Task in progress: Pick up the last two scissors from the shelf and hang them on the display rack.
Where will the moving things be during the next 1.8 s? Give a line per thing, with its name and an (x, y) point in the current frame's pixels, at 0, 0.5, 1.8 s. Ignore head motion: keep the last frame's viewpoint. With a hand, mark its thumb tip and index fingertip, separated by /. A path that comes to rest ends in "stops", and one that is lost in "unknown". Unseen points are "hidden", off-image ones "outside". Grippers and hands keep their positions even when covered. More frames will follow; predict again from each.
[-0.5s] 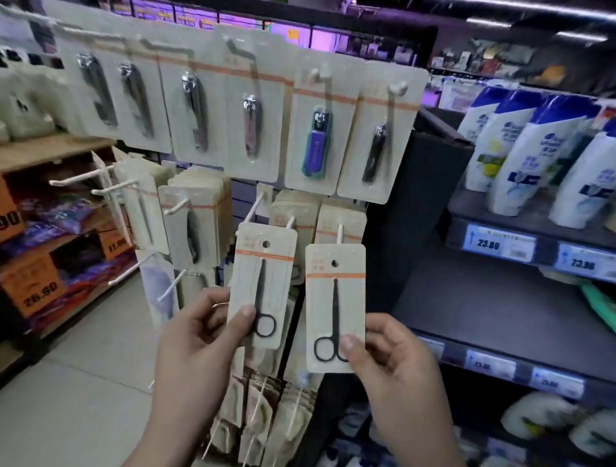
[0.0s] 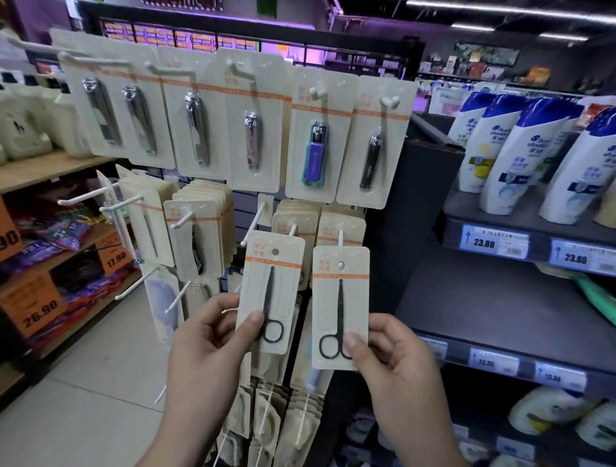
small scissors in card packaging: (269, 293) (277, 291) (292, 255)
small scissors in card packaging: (340, 308) (343, 309) (335, 263)
left hand: (260, 315)/(260, 309) (266, 310)/(268, 306) (281, 307)/(272, 300)
right hand: (346, 338)/(341, 328) (349, 338)/(345, 328) (352, 310)/(355, 309)

